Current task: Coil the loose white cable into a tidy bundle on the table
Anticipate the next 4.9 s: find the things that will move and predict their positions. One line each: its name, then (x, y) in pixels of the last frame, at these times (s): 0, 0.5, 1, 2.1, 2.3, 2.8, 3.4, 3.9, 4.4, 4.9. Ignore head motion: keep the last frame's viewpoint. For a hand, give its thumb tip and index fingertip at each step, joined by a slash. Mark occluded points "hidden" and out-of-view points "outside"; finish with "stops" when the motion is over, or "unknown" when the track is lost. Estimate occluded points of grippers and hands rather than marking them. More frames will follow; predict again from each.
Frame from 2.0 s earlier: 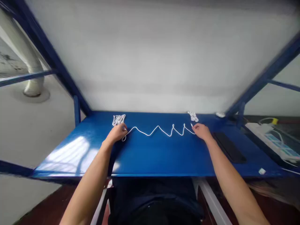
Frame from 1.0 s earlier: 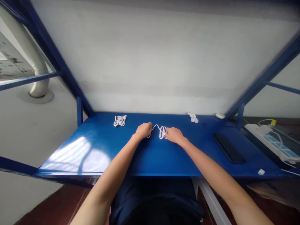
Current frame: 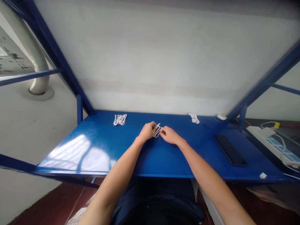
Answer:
white cable: (157, 131) (159, 129) (162, 130) (166, 133) (164, 132) (166, 132) stops
left hand: (156, 128)/(157, 127) (159, 132)/(159, 133) (161, 133)/(163, 135) (164, 128)/(162, 132) (162, 126)/(159, 132) (168, 133)/(162, 136) stops
right hand: (161, 133)/(161, 135) (163, 134)/(159, 134) (163, 127)/(164, 129) (162, 126)/(166, 134) (161, 125)/(163, 132) (164, 127)/(169, 134) (181, 124)/(181, 129) (203, 126)/(204, 125) unknown

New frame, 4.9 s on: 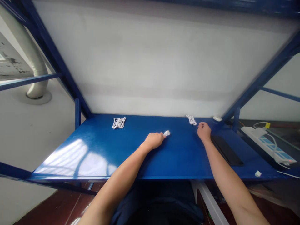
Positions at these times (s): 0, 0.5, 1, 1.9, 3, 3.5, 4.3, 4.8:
white cable: (166, 134) (167, 135) (167, 134) (169, 135) (165, 132) (167, 131) (168, 128) (165, 133)
thin dark twist tie: (198, 126) (167, 130) (168, 131) hidden hidden hidden (167, 130) (166, 132)
left hand: (166, 137)/(161, 138) (167, 138)/(163, 139) (166, 137)/(163, 138) (168, 137)/(165, 137) (167, 132)/(166, 138) (167, 130)/(164, 138) (167, 127)/(166, 134) (165, 130)/(167, 135)
right hand: (199, 124)/(197, 124) (167, 131)/(168, 129) (169, 135)/(168, 131) (169, 133)/(172, 134) (169, 133)/(166, 132) stops

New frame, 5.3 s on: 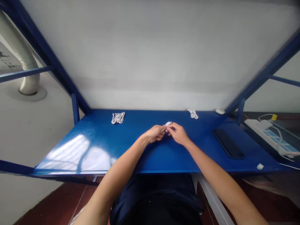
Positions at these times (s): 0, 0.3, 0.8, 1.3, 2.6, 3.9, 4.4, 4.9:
white cable: (167, 126) (167, 125) (167, 126) (167, 126) (167, 129) (164, 131) stops

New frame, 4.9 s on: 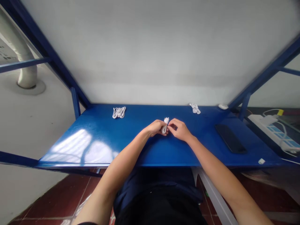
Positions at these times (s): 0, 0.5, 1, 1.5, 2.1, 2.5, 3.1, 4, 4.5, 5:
left hand: (168, 125)/(168, 128) (167, 125)/(166, 126) (167, 126)/(165, 127) (167, 125)/(165, 127) (165, 127)/(162, 127) (165, 126)/(162, 127) (163, 125)/(161, 126) (164, 126)/(163, 128) (166, 124)/(166, 126) (169, 123)/(168, 125)
right hand: (169, 126)/(168, 128) (169, 126)/(170, 128) (169, 126)/(169, 128) (168, 130)/(164, 124) (167, 128)/(162, 128) (167, 127)/(163, 128) (166, 128)/(162, 129) (167, 128)/(163, 129) (169, 124)/(167, 125) (168, 124)/(170, 124)

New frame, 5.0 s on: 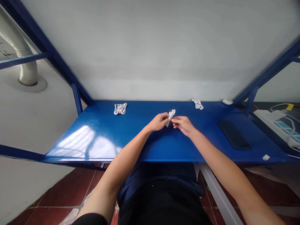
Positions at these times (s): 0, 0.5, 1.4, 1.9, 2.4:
left hand: (171, 119)/(170, 121) (171, 118)/(170, 121) (162, 118)/(163, 118) (164, 125)/(155, 111) unknown
right hand: (170, 120)/(171, 120) (170, 119)/(171, 121) (170, 119)/(169, 118) (172, 123)/(174, 113) unknown

